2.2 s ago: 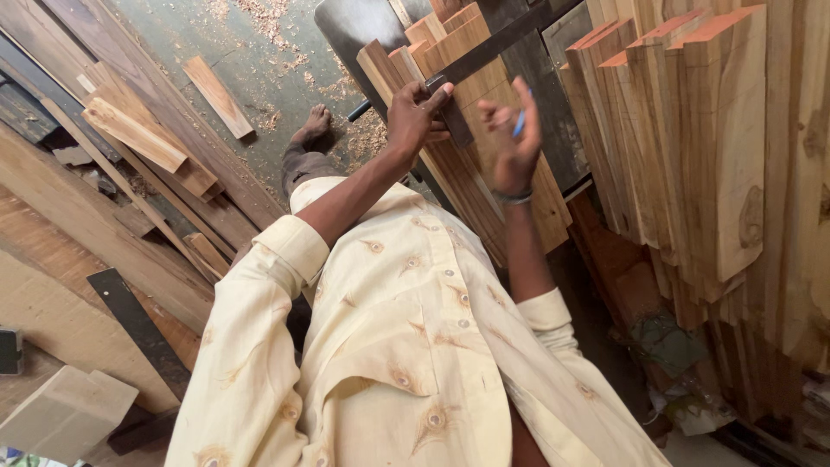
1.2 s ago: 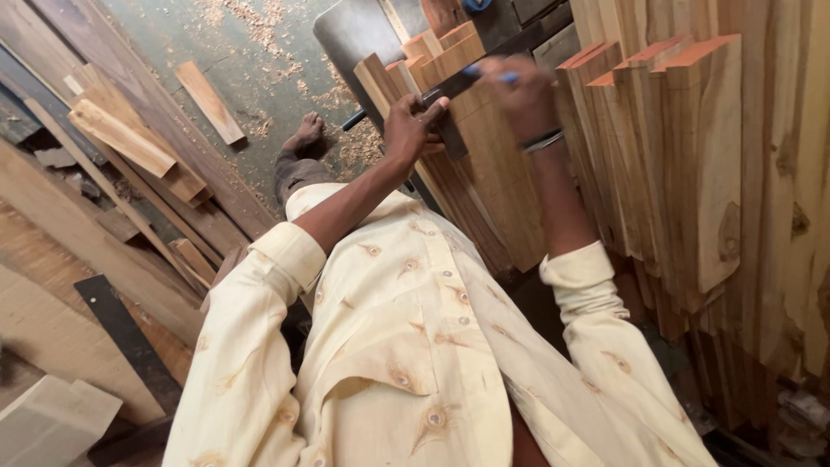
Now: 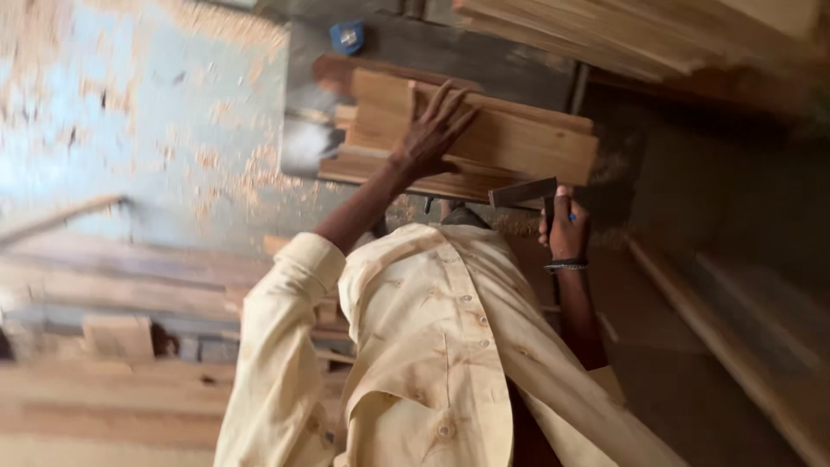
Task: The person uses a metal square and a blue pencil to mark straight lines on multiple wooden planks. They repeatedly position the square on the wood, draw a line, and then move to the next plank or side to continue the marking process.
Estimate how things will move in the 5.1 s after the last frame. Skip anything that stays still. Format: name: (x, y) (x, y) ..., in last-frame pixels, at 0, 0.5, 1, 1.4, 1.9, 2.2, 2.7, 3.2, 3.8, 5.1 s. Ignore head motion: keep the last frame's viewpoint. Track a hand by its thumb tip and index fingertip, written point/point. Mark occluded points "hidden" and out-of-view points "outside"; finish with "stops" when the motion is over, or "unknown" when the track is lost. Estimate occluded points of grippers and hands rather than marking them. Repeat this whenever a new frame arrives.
metal try square: (545, 195) (574, 205) (571, 121) (566, 92) (581, 108) (582, 118) (576, 137) (578, 157) (578, 155) (513, 47)
blue pencil: (571, 215) (584, 243) (590, 154) (585, 125) (593, 143) (593, 153) hidden hidden (573, 155) (614, 117)
wooden plank: (469, 130) (564, 56) outside outside outside outside stops
wooden plank with wavy grain: (499, 106) (499, 106) (499, 106) (499, 106) (499, 106) (499, 106) outside outside (459, 4) outside
left hand: (460, 176)/(475, 110) (489, 103)/(488, 80) outside outside outside outside outside outside (415, 33)/outside (476, 90)/(506, 81)
right hand: (564, 187)/(547, 212) (594, 211)/(565, 225) (591, 119)/(567, 139) (585, 92)/(563, 114) (599, 109)/(577, 130) (602, 119)/(574, 137) (596, 140)/(568, 151) (596, 163)/(569, 169) (596, 164)/(571, 167) (616, 103)/(594, 110)

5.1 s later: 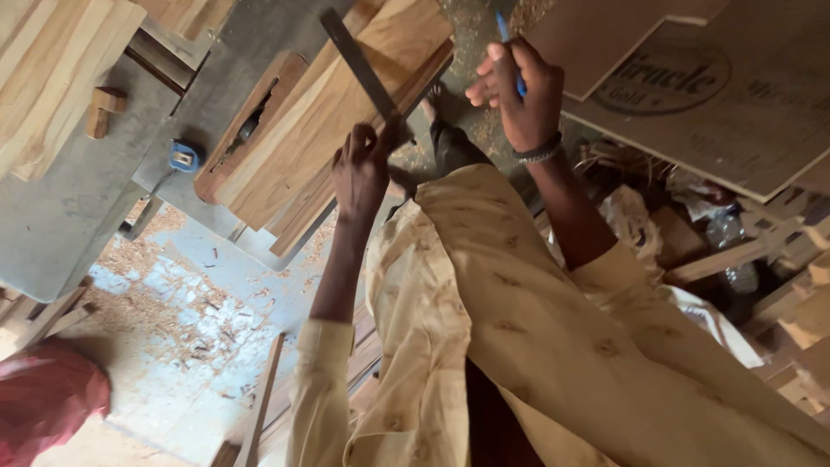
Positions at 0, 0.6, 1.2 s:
metal try square: (368, 80) (380, 57) (393, 90)
blue pencil: (511, 54) (551, 89) (566, 100)
left hand: (384, 144)/(394, 114) (398, 95)/(395, 67) (393, 109)/(383, 75)
right hand: (498, 48)/(487, 63) (544, 83)/(529, 101) (562, 92)/(548, 112)

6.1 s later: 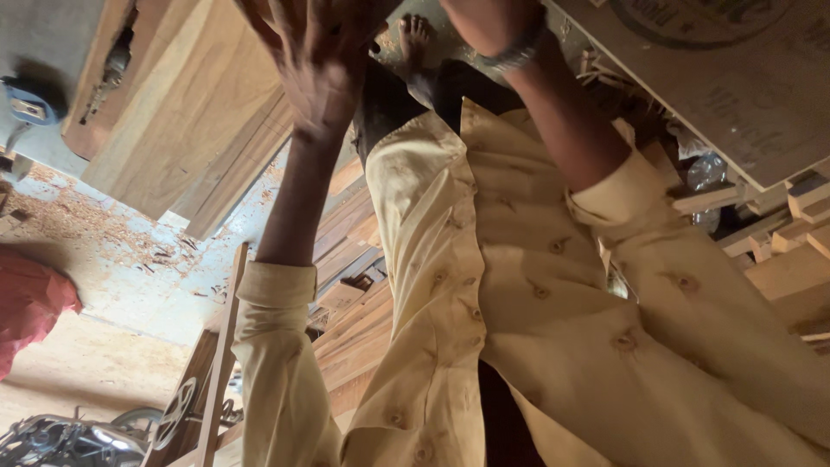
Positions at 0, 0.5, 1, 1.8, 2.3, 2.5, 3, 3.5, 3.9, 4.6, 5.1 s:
metal try square: hidden hidden hidden (315, 73) (326, 79) (322, 100) (311, 106) (294, 128) stops
blue pencil: hidden outside (460, 0) (518, 29) (423, 103) (428, 79) (416, 62) (365, 77) (361, 76) (366, 74) (290, 85)
left hand: (363, 28)/outside (359, 19)/outside (352, 12)/outside (355, 157)/(345, 152) (373, 130)/(376, 123) (376, 127)/(380, 119) (346, 145)/(359, 127) (326, 158)/(342, 139) (322, 153)/(343, 137) (327, 157)/(344, 140) (333, 149)/(355, 138)

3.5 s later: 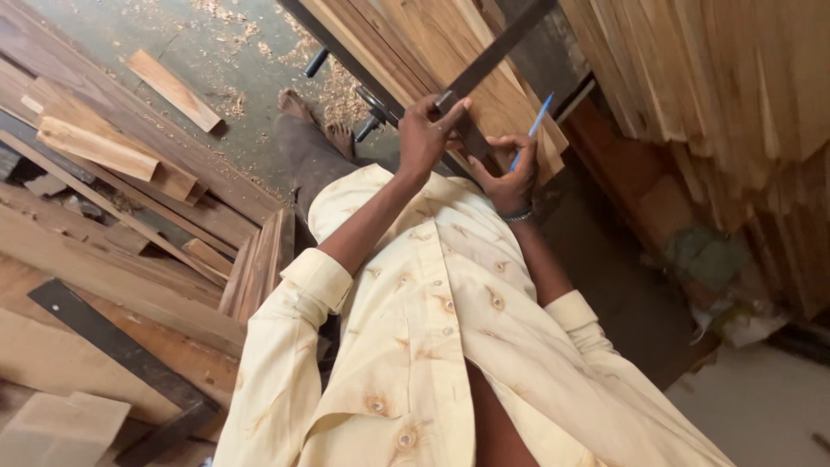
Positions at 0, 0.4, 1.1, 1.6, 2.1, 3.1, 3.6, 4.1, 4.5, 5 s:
metal try square: (477, 70) (478, 69) (478, 70) (476, 73) (473, 87) (475, 81) (476, 78) (471, 78) (473, 74) (454, 45)
blue pencil: (532, 131) (536, 130) (535, 132) (569, 96) (491, 53) (508, 54) (549, 17) (505, 46) (532, 73) (504, 80)
left hand: (468, 100)/(460, 107) (466, 95)/(458, 107) (466, 100)/(459, 109) (467, 104)/(458, 117) (469, 105)/(460, 117) (466, 107)/(458, 117) (464, 108)/(457, 117) (460, 108)/(451, 122) (462, 103)/(448, 120) (444, 69)/(435, 85)
right hand: (474, 159)/(506, 142) (475, 157)/(510, 141) (472, 160)/(507, 144) (552, 102)/(534, 85) (508, 40)/(484, 44) (512, 42)/(507, 58) (550, 4)/(550, 14) (514, 28)/(510, 41) (500, 97)/(500, 90) (453, 139)/(472, 96)

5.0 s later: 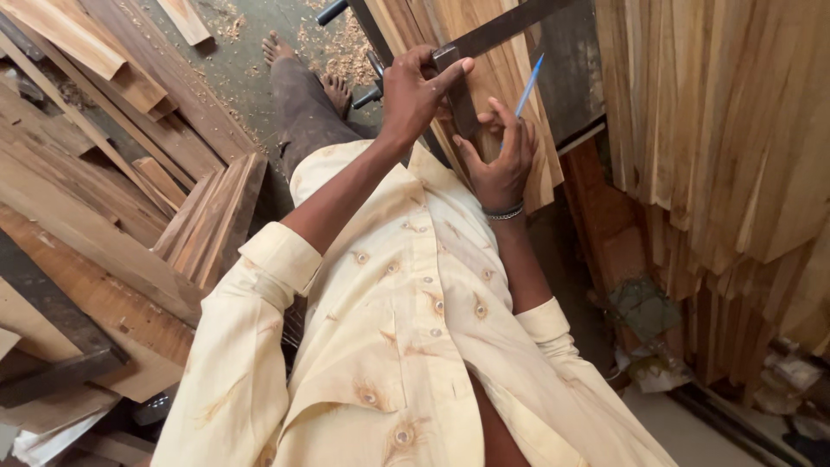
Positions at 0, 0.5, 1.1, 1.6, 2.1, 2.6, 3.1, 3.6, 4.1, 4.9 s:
metal try square: (482, 38) (476, 38) (477, 40) (477, 43) (479, 43) (491, 112) (579, 191) (579, 270) (584, 277) (585, 207)
blue pencil: (527, 91) (522, 100) (512, 63) (527, 7) outside (603, 55) (585, 247) (544, 267) (551, 270) (592, 246)
wooden plank with wavy grain: (493, 65) (493, 65) (493, 65) (493, 65) (493, 65) (493, 65) (493, 65) (525, 114) outside (475, 51)
left hand: (466, 61)/(450, 75) (466, 57)/(450, 65) (464, 65)/(445, 75) (463, 68)/(443, 75) (463, 67)/(439, 79) (461, 119)/(452, 116) (499, 153)/(575, 105) (510, 180)/(605, 126) (537, 10)/outside (531, 127)/(509, 131)
right hand: (457, 139)/(490, 100) (455, 137)/(487, 111) (534, 68)/(520, 38) outside/(541, 11) outside (569, 56)/(560, 46) (596, 220)/(564, 228) (568, 283)/(553, 277) (574, 288)/(558, 278) (600, 223)/(567, 227)

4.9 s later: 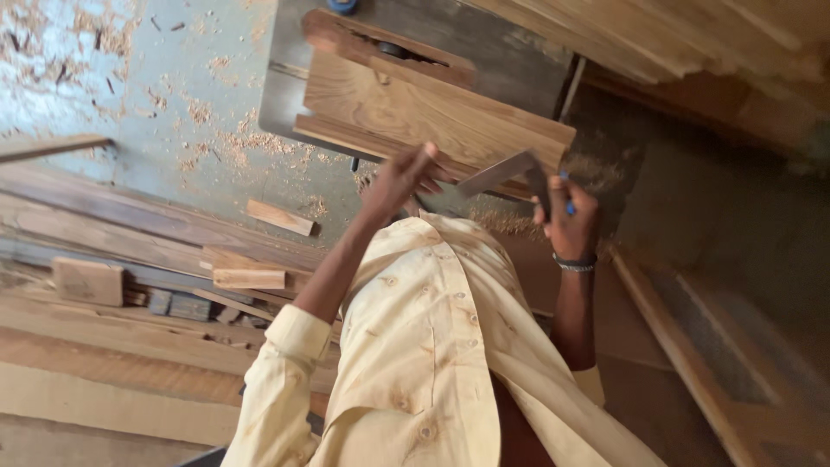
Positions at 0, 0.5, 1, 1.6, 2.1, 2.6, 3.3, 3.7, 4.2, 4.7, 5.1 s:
metal try square: (532, 171) (379, 147) (348, 119) (343, 116) (350, 119) (355, 118) (359, 117) (360, 118) (365, 115) stops
blue pencil: (568, 197) (423, 75) (400, 132) (396, 132) (399, 128) (392, 126) (405, 132) (407, 138) (383, 109) (361, 113) (363, 108)
left hand: (433, 154)/(439, 163) (379, 173)/(380, 162) (356, 154)/(371, 159) (344, 154)/(348, 151) (350, 151)/(353, 151) (358, 149)/(361, 153) (361, 149)/(362, 152) stops
right hand: (551, 175)/(536, 197) (397, 119)/(406, 107) (382, 188)/(376, 148) (382, 189)/(380, 163) (389, 189)/(382, 158) (389, 187)/(378, 159) (390, 189)/(387, 163) (388, 191)/(388, 165) (382, 98)/(372, 83) (351, 103)/(355, 108) (354, 98)/(358, 101)

